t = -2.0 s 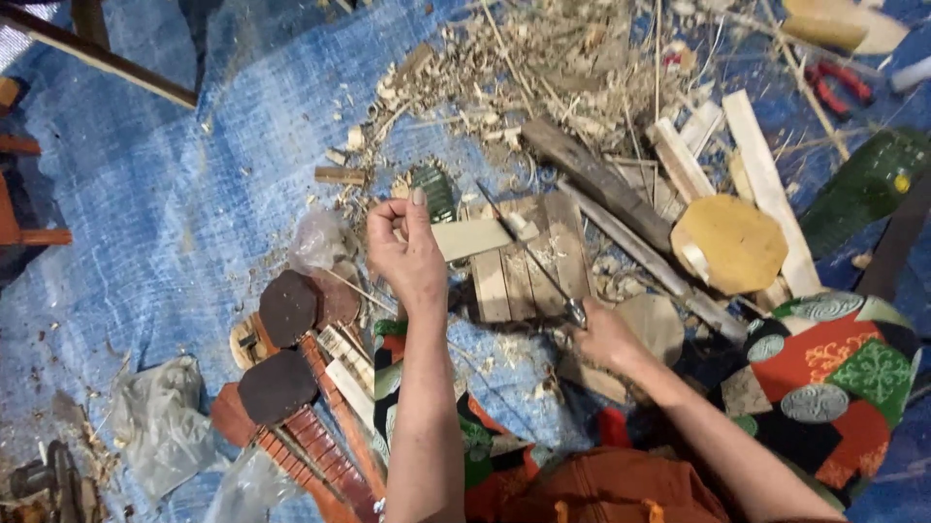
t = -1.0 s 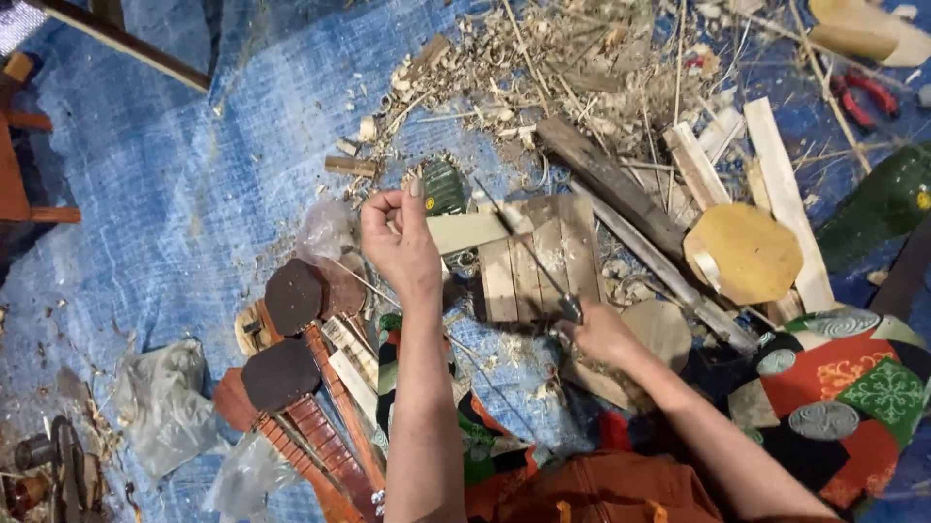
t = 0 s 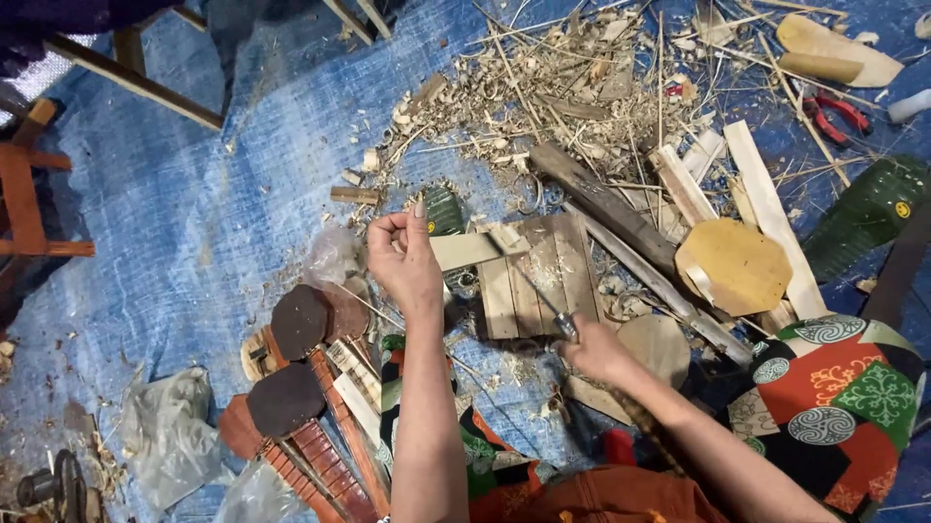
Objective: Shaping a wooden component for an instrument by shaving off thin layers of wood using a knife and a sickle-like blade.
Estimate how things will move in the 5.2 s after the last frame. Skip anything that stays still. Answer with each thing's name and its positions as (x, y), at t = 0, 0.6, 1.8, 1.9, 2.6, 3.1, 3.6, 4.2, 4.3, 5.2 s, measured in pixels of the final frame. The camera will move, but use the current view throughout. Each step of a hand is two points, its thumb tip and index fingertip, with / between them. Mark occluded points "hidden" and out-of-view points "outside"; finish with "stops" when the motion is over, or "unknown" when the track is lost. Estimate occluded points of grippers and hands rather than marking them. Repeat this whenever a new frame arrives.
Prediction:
left hand: (415, 202)/(412, 216) (414, 199)/(413, 214) (447, 201)/(439, 217) (441, 200)/(437, 219) (417, 196)/(417, 217) (415, 202)/(414, 222) (416, 200)/(415, 220) (423, 192)/(422, 211) (423, 194)/(420, 211) (416, 201)/(412, 218)
right hand: (558, 356)/(571, 348) (568, 343)/(573, 342) (554, 340)/(566, 328) (552, 339)/(568, 330) (556, 334)/(564, 331) (562, 337)/(568, 332) (572, 345)/(571, 332) (566, 339)/(568, 342) (566, 335)/(571, 330) (573, 329)/(574, 327)

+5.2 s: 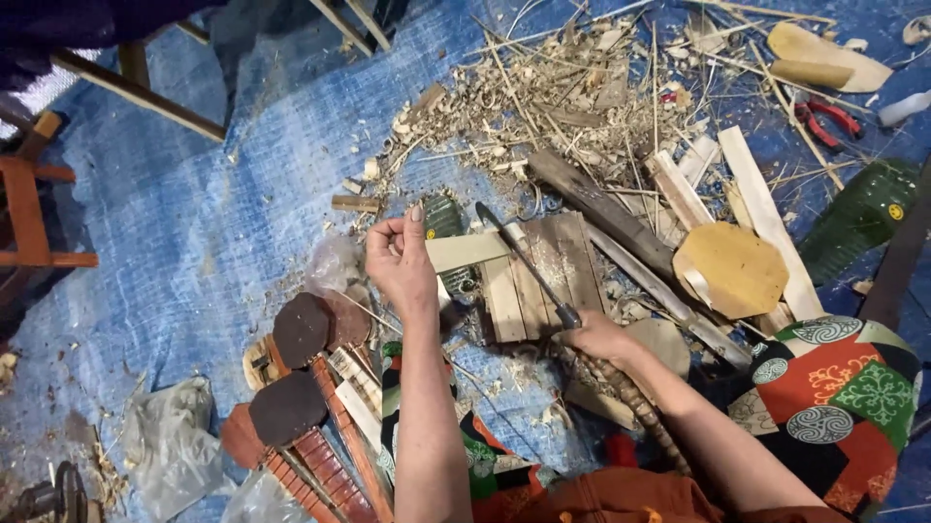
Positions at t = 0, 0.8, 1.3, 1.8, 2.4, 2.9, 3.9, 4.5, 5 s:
pale flat wooden slat: (457, 251) (455, 250) (454, 249) (458, 248) (452, 246) (459, 246) (469, 243) (460, 240) (426, 261)
left hand: (413, 207)/(409, 224) (417, 207)/(412, 222) (415, 205)/(409, 220) (422, 205)/(413, 218) (413, 202)/(404, 215) (422, 201)/(412, 214) (434, 215)/(424, 210) (424, 218)/(414, 213) (362, 249)/(361, 236)

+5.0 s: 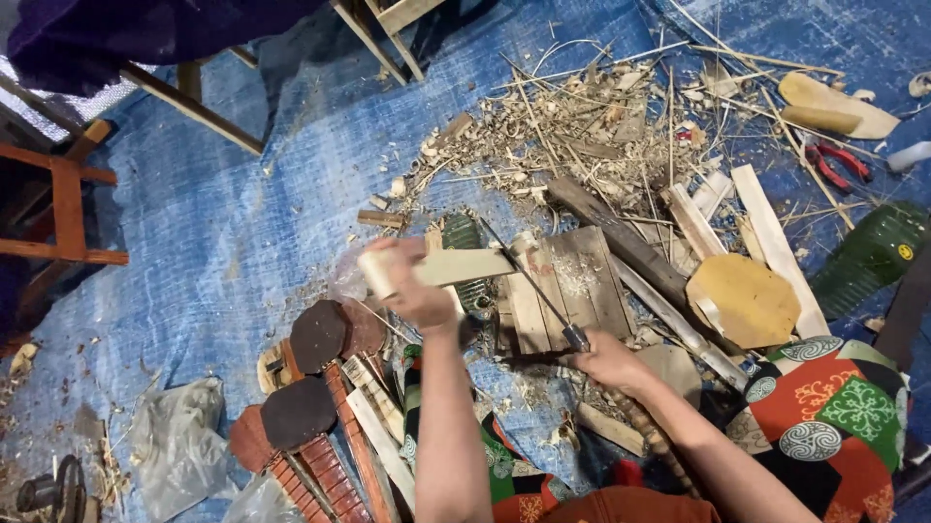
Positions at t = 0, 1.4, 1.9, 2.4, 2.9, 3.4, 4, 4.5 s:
pale flat wooden slat: (451, 266) outside (396, 463) outside (487, 387) (487, 369) (521, 345) (515, 347)
sickle-like blade with long handle: (575, 337) (577, 423) (594, 473) (618, 414) (629, 441) stops
left hand: (394, 250)/(393, 238) outside outside/(264, 497) outside (269, 440)/(315, 402) (301, 385)/(336, 343) (359, 333)/(381, 309) (361, 338)/(383, 314)
right hand: (573, 360)/(573, 355) (569, 446)/(574, 408) (589, 483)/(594, 468) (605, 424)/(613, 418) (610, 384)/(609, 369) (642, 355)/(634, 334) (678, 328)/(671, 322) (671, 323)/(667, 321)

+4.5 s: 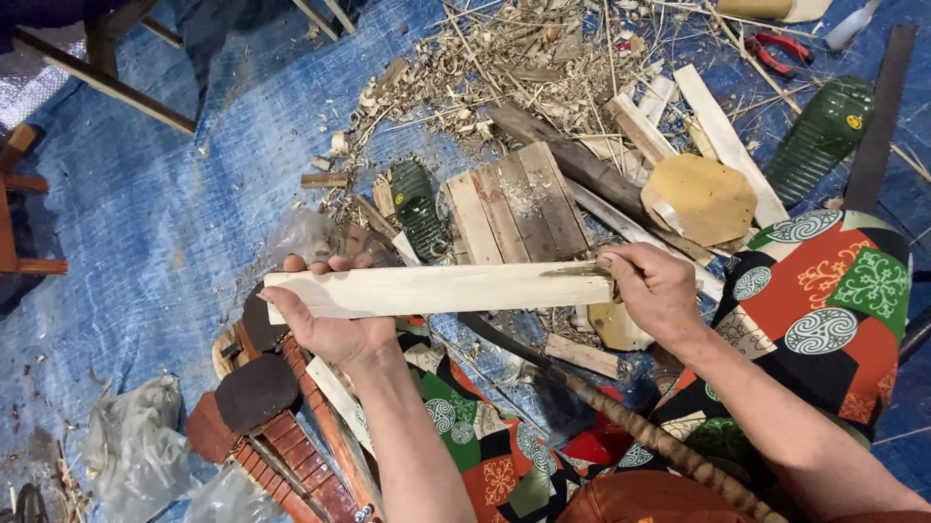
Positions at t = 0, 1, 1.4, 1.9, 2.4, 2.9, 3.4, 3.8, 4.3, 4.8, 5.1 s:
pale flat wooden slat: (439, 289) (323, 304) (325, 296) (390, 273) (354, 292) (351, 297) (361, 288) (344, 294) (328, 300) (332, 311) (376, 287)
sickle-like blade with long handle: (576, 384) (570, 381) (575, 370) (522, 374) (522, 371) (550, 323) (526, 354) (536, 329) (536, 337) (571, 313) (541, 345)
left hand: (263, 289)/(286, 263) (206, 363)/(219, 334) (219, 349)/(238, 332) (269, 321)/(293, 306) (236, 344)/(262, 324) (228, 360)/(254, 332) (230, 344)/(258, 325) (208, 351)/(239, 330) (179, 370)/(217, 340) (173, 354)/(211, 323) (186, 355)/(218, 325)
right hand: (607, 253)/(603, 252) (573, 399)/(567, 395) (572, 395)/(574, 385) (520, 392)/(524, 383) (514, 392)/(519, 380) (539, 334)/(539, 325) (519, 371)/(523, 365) (528, 347)/(534, 340) (526, 366)/(530, 348) (562, 324)/(568, 317) (526, 369)/(535, 349)

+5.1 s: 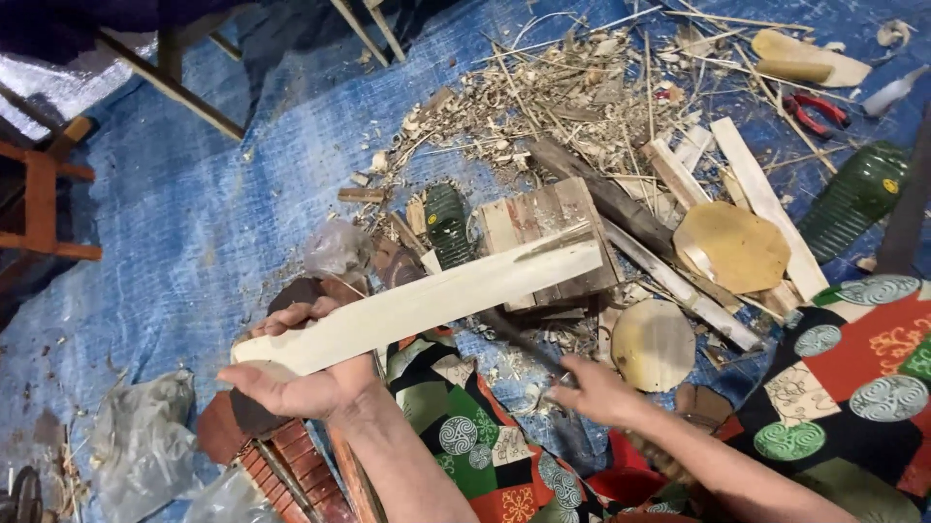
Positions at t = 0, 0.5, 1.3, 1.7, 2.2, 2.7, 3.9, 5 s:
pale flat wooden slat: (422, 304) (457, 310) (594, 288) (578, 332) (434, 305) (409, 337) (475, 266) (468, 283)
sickle-like blade with long handle: (567, 378) (615, 438) (615, 438) (615, 438) (567, 415) (587, 417) (622, 355) (555, 367)
left hand: (237, 353)/(271, 326) (260, 343)/(287, 318) (516, 279)/(477, 242) (594, 347)/(591, 326) (397, 284)/(380, 274) (257, 343)/(254, 316) (397, 246)/(400, 213) (368, 273)/(401, 270)
right hand: (552, 401)/(560, 382) (588, 336)/(589, 346) (669, 304)/(647, 295) (587, 353)/(576, 328) (574, 441)/(554, 407) (584, 443)/(584, 429) (616, 375)/(616, 374) (541, 389)/(546, 376)

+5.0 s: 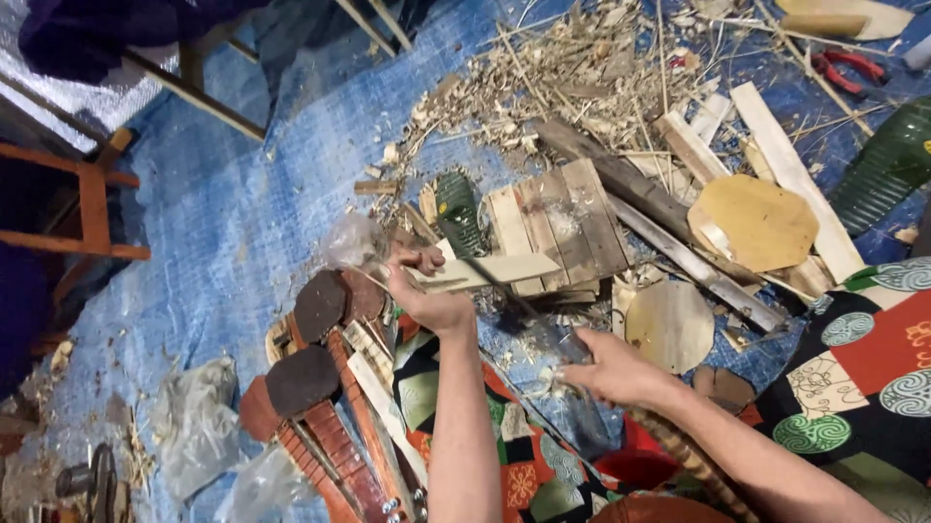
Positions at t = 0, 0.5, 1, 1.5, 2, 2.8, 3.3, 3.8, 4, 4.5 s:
pale flat wooden slat: (480, 272) (421, 291) (380, 335) (413, 303) (452, 256) (438, 249) (438, 242) (442, 236) (458, 226) (403, 238)
sickle-like blade with long handle: (576, 352) (568, 375) (606, 331) (659, 301) (597, 344) (580, 319) (572, 316) (582, 304) (591, 300) (595, 307)
left hand: (380, 266)/(413, 261) (273, 325)/(322, 318) (160, 448)/(202, 415) (216, 353)/(267, 327) (337, 250)/(366, 253) (349, 244)/(358, 242) (347, 232)/(355, 233) (361, 215)/(362, 224) (432, 202)/(409, 186) (356, 223)/(359, 213)
right hand: (563, 374)/(569, 360) (561, 404)/(560, 382) (599, 357)/(603, 346) (646, 324)/(655, 318) (592, 371)/(593, 355) (573, 343)/(576, 329) (571, 339)/(574, 327) (578, 325)/(580, 316) (589, 325)/(592, 315) (588, 330)/(591, 320)

